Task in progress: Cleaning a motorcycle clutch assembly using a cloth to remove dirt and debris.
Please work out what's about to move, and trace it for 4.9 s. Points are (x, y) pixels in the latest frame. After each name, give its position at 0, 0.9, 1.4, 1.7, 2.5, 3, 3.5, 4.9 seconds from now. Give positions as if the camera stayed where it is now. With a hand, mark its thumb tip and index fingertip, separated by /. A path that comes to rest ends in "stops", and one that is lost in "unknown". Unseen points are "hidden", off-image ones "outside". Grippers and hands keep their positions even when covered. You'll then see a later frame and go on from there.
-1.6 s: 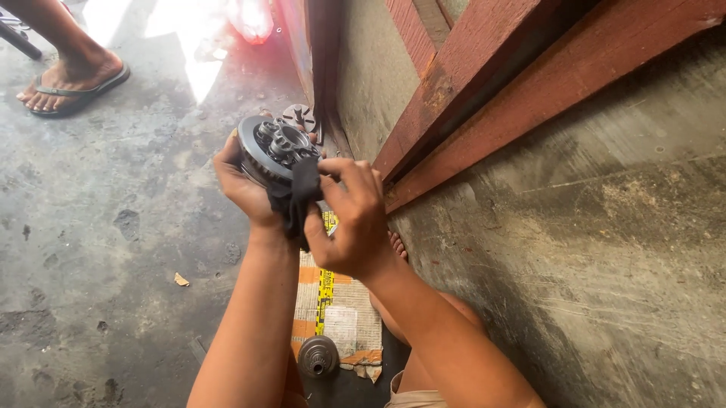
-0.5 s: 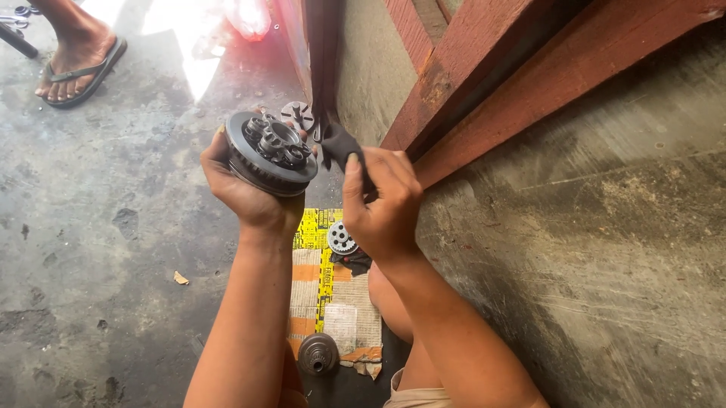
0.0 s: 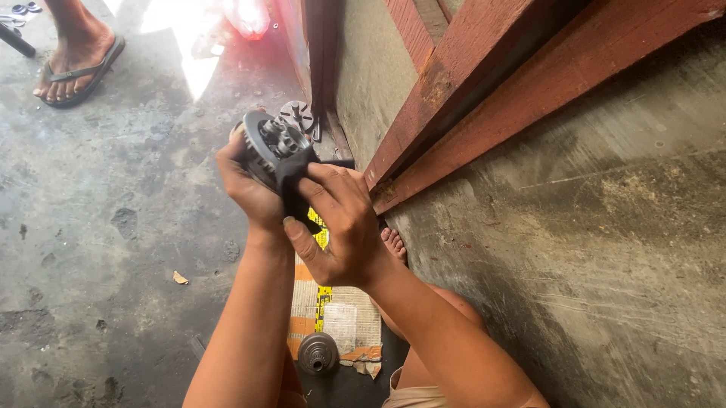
round metal clutch assembly: (273, 145) (305, 165) (264, 155) (291, 139) (318, 163) (258, 158) (277, 154) (291, 159)
black cleaning cloth: (297, 184) (338, 139) (300, 158) (274, 167) (346, 129) (297, 155) (292, 167) (317, 154)
left hand: (229, 135)/(259, 125) (273, 154)/(301, 121) (213, 136)/(277, 112) (242, 133)/(283, 130) (287, 151)/(317, 118) (204, 151)/(236, 129) (277, 141)/(269, 93) (256, 139)/(298, 94)
right hand: (286, 224)/(287, 188) (351, 157)/(328, 136) (311, 177)/(304, 152) (283, 212)/(274, 168) (366, 152)/(341, 139) (297, 182)/(290, 169) (287, 204)/(290, 149) (331, 184)/(318, 156)

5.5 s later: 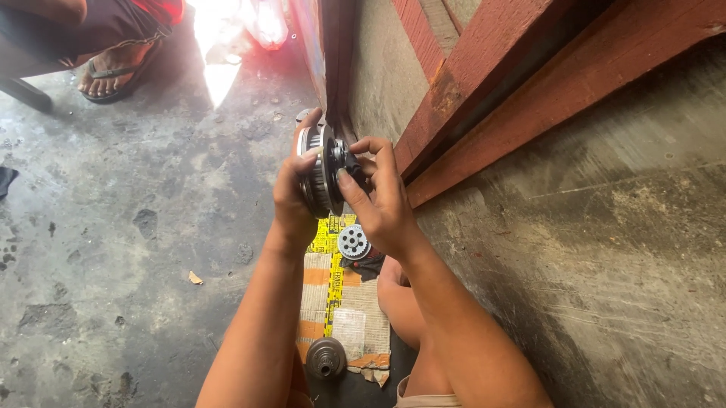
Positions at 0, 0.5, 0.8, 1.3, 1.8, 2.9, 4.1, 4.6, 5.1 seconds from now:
round metal clutch assembly: (326, 170) (309, 161) (314, 166) (332, 167) (329, 176) (354, 163) (362, 167) (346, 179) (357, 176)
black cleaning cloth: (354, 167) (351, 154) (377, 140) (364, 170) (362, 172) (391, 158) (398, 161) (382, 159) (394, 157)
left hand: (311, 161)/(314, 106) (268, 136)/(296, 122) (275, 138)/(299, 129) (344, 167)/(319, 115) (312, 159)/(329, 125) (380, 158)/(333, 113) (380, 152)/(349, 120) (296, 139)/(348, 177) (335, 141)/(349, 141)
right hand: (343, 175)/(351, 154) (351, 162)/(359, 149) (379, 153)/(381, 147) (359, 177)/(367, 144) (343, 188)/(355, 143) (372, 156)/(390, 143) (408, 155)/(407, 139) (353, 166)/(381, 136) (376, 159)/(391, 144)

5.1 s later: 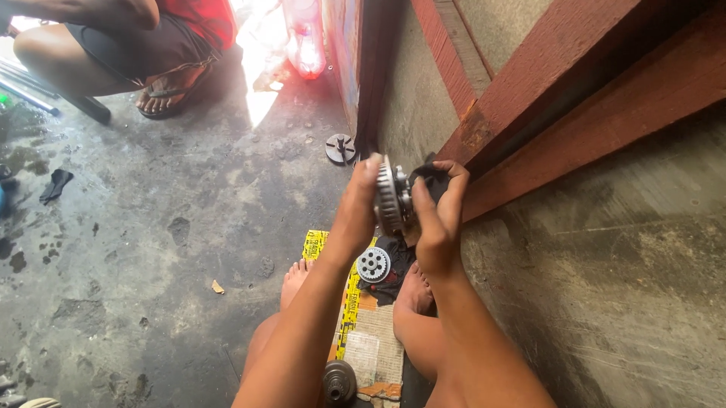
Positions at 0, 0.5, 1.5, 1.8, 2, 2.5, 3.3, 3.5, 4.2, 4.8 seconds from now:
round metal clutch assembly: (390, 196) (363, 187) (360, 183) (362, 173) (373, 178) (379, 176) (355, 178) (366, 183) stops
black cleaning cloth: (429, 181) (388, 186) (392, 190) (394, 187) (406, 182) (409, 180) (458, 172) (442, 178) (402, 191) (411, 175)
left hand: (373, 161)/(383, 161) (341, 155)/(373, 155) (363, 171)/(360, 136) (382, 179)/(351, 125) (403, 190)/(363, 123) (410, 197)/(372, 123) (304, 156)/(369, 125) (322, 164)/(359, 137) (346, 172)/(374, 143) (340, 173)/(372, 140)
right hand: (412, 181)/(427, 168) (366, 203)/(393, 157) (377, 215)/(396, 155) (376, 204)/(394, 150) (391, 191)/(404, 149) (384, 194)/(405, 153) (443, 177)/(480, 161) (422, 182)/(466, 170) (381, 198)/(400, 158) (418, 183)/(429, 155)

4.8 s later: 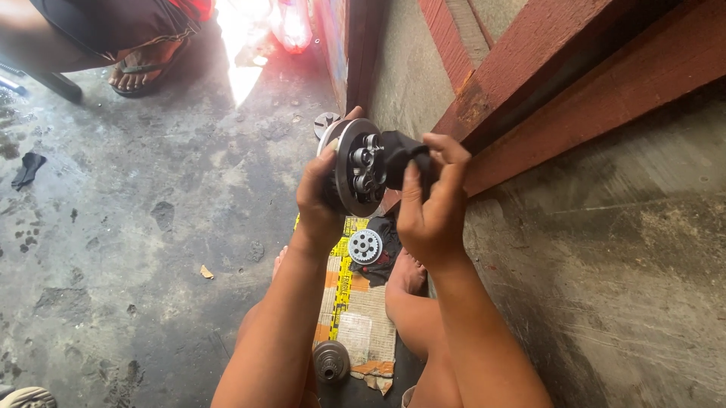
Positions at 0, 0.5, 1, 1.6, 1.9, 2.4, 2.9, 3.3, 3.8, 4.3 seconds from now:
round metal clutch assembly: (354, 168) (352, 167) (351, 165) (351, 164) (354, 161) (341, 161) (339, 159) stops
black cleaning cloth: (404, 160) (392, 168) (386, 164) (396, 171) (397, 168) (381, 155) (373, 179) (363, 159) (363, 163) (364, 169)
left hand: (329, 158)/(362, 124) (330, 161)/(362, 126) (329, 155)/(354, 124) (351, 156)/(343, 107) (355, 156)/(341, 105) (314, 151)/(342, 116) (306, 141)/(333, 115) (300, 141)/(325, 132) (301, 141)/(329, 136) (300, 137)/(327, 130)
right hand: (410, 167)/(422, 138) (392, 174)/(395, 148) (387, 172)/(387, 146) (406, 164)/(409, 144) (396, 166)/(402, 146) (378, 180)/(392, 133) (390, 194)/(397, 142) (369, 195)/(378, 145) (370, 195)/(382, 147) (365, 198)/(380, 155)

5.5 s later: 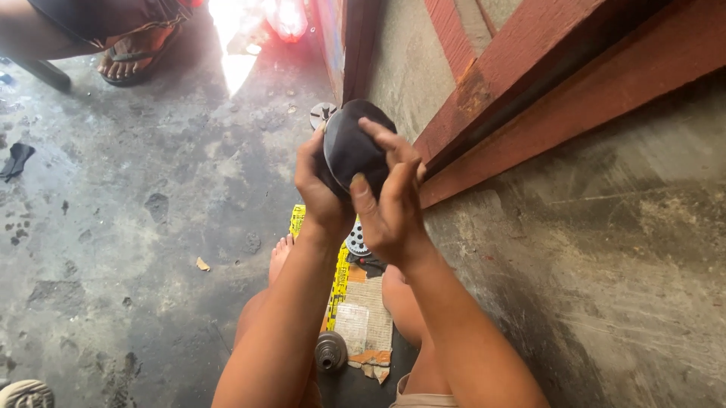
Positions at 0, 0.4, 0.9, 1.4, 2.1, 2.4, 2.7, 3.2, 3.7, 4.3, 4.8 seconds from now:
round metal clutch assembly: (343, 154) (327, 155) (330, 157) (329, 157) (330, 155) (327, 157) (336, 160) (375, 149) (330, 158) (340, 158) (346, 158)
black cleaning cloth: (363, 144) (348, 146) (350, 149) (356, 154) (357, 152) (349, 152) (361, 152) (407, 131) (359, 149) (369, 155) (382, 159)
left hand: (317, 135)/(341, 133) (292, 131)/(322, 128) (305, 133)/(333, 128) (310, 136)/(333, 122) (322, 133)/(361, 131) (307, 131)/(334, 122) (310, 133)/(339, 122) (356, 142)/(360, 123) (293, 133)/(350, 126) (304, 130)/(353, 120) (316, 139)/(346, 114)
right hand: (357, 177)/(372, 140) (362, 169)/(358, 143) (352, 177)/(350, 149) (350, 180)/(364, 165) (356, 181)/(356, 157) (347, 178)/(355, 161) (355, 168)/(367, 162) (408, 149)/(390, 159) (362, 165)/(363, 159) (357, 174)/(381, 139) (362, 172)/(378, 126)

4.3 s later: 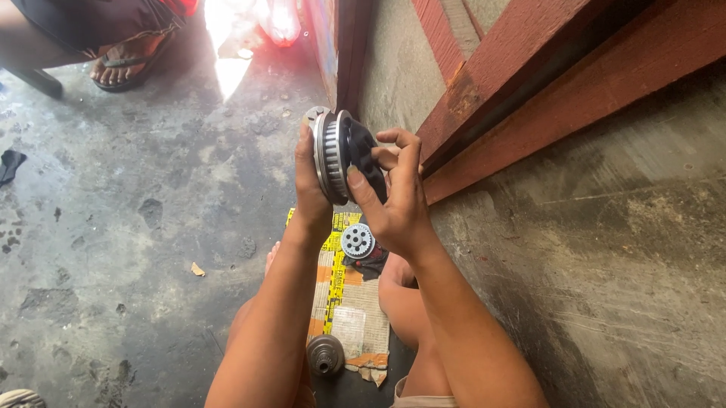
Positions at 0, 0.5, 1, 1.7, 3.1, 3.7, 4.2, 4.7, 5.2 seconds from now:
round metal clutch assembly: (335, 158) (340, 158) (341, 160) (330, 146) (346, 157) (354, 162) (318, 148) (359, 159) (332, 152)
black cleaning cloth: (363, 154) (376, 158) (375, 154) (400, 153) (377, 146) (386, 138) (345, 157) (386, 136) (379, 141)
left hand: (298, 130)/(348, 119) (310, 139)/(341, 113) (307, 143)/(345, 124) (287, 117)/(323, 104) (332, 147)/(360, 133) (358, 152)/(364, 124) (302, 129)/(322, 112) (374, 161)/(347, 117) (286, 131)/(319, 114)
right hand: (351, 173)/(375, 138) (356, 170)/(372, 125) (371, 159)/(377, 121) (410, 148)/(418, 121) (366, 165)/(390, 120) (375, 159)/(394, 116) (332, 193)/(345, 138) (381, 153)/(392, 110) (390, 150)/(389, 110)

